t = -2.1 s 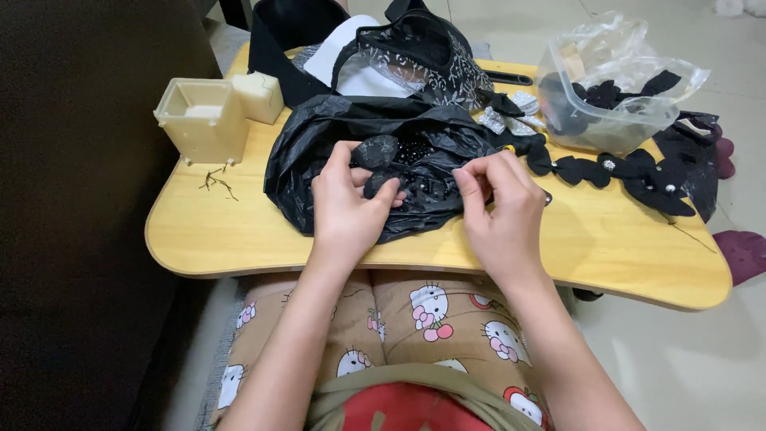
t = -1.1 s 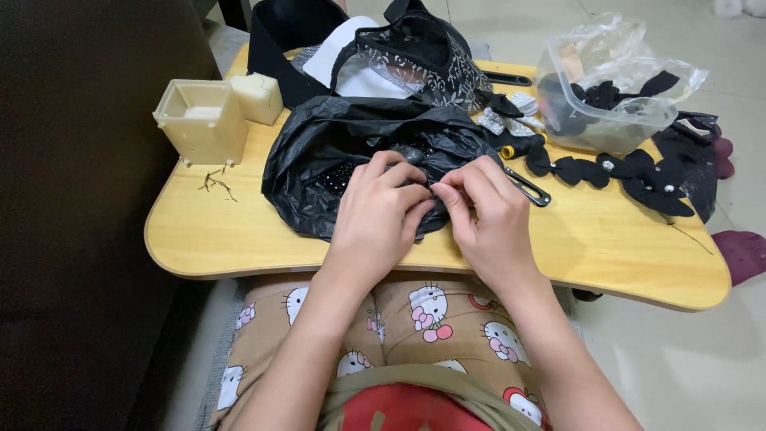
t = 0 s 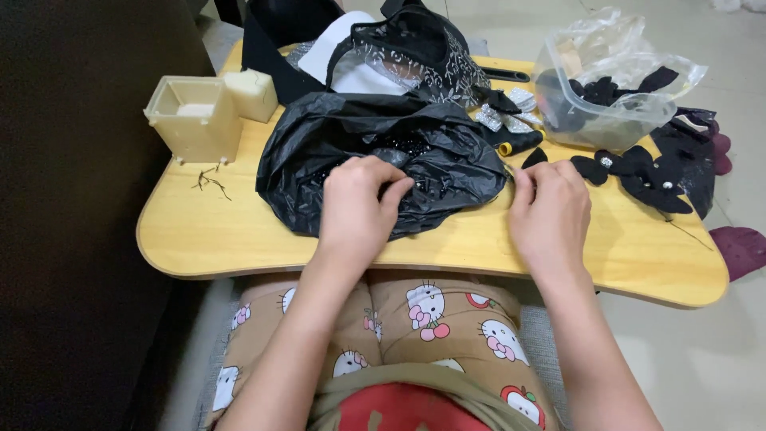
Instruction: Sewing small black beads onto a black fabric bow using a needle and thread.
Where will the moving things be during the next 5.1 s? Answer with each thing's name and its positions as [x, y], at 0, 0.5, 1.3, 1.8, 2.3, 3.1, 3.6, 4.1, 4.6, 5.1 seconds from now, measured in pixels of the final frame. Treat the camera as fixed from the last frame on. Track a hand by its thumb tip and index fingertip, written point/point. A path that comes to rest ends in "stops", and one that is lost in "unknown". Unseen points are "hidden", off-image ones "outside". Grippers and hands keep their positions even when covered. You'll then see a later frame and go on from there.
black thread snips: [512, 174] [506, 152] [420, 172] [419, 175] [414, 170] [521, 189] stops
sewing needle with black thread: hidden hidden hidden hidden hidden hidden [425, 174] [437, 170] [448, 166] [442, 165]
left hand: [408, 180]/[405, 181] [393, 151]/[399, 155] [376, 141]/[385, 146] [375, 142]/[383, 152] [373, 142]/[382, 152] [431, 155]/[446, 159] [416, 142]/[425, 155] [389, 137]/[406, 166] [441, 163]/[447, 164] [430, 164]/[440, 165]
right hand: [521, 175]/[521, 185] [517, 147]/[506, 166] [414, 169]/[426, 193] [401, 173]/[417, 198] [424, 159]/[433, 187] [433, 161]/[420, 134] [437, 172]/[428, 173] [491, 152]/[480, 152] [443, 172]/[439, 173] [446, 165]/[438, 169]

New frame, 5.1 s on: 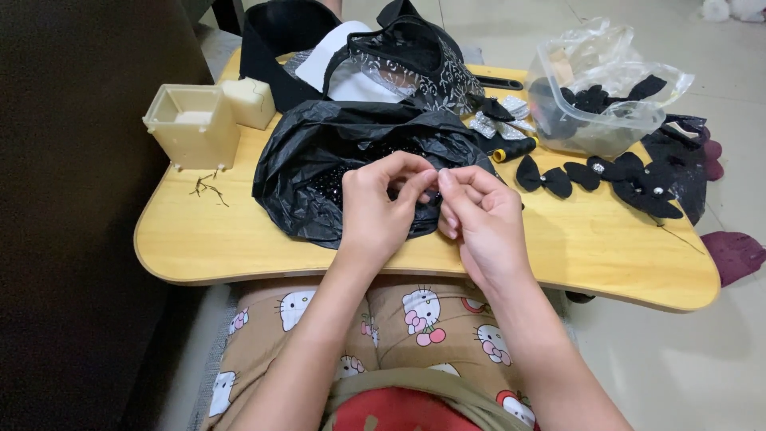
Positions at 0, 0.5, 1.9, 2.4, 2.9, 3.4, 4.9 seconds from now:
sewing needle with black thread: [438, 175] [426, 177] [434, 184] [440, 176] [475, 170] [456, 189] [456, 184]
left hand: [427, 174]/[436, 175] [414, 162]/[420, 172] [425, 188]/[432, 188] [398, 161]/[407, 165] [395, 160]/[402, 165] [438, 178]/[433, 182] [444, 186]/[439, 192]
right hand: [442, 176]/[435, 179] [429, 183]/[432, 176] [437, 185]/[449, 170] [445, 177]/[454, 169] [481, 170]/[494, 164] [464, 182]/[481, 169] [462, 184]/[478, 169]

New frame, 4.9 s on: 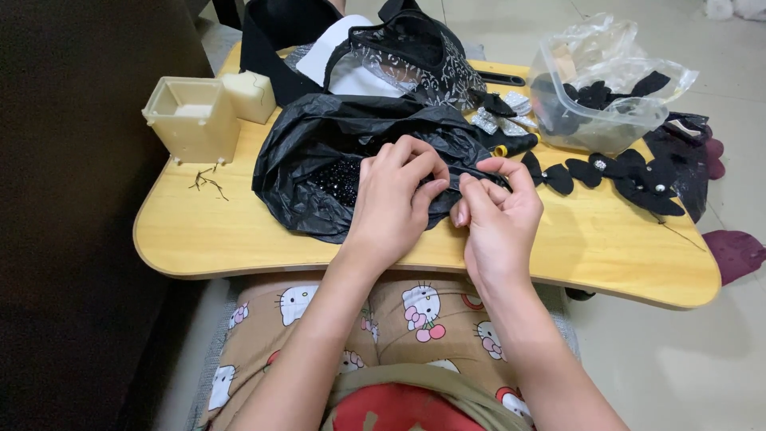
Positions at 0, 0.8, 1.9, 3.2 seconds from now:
sewing needle with black thread: [458, 180] [457, 187] [483, 167] [477, 170]
left hand: [446, 181]/[441, 187] [211, 106]/[225, 111] [194, 164]/[153, 144] [187, 148]/[193, 151]
right hand: [464, 179]/[480, 164] [462, 179]/[479, 166] [489, 164]/[476, 179] [485, 168]/[483, 166]

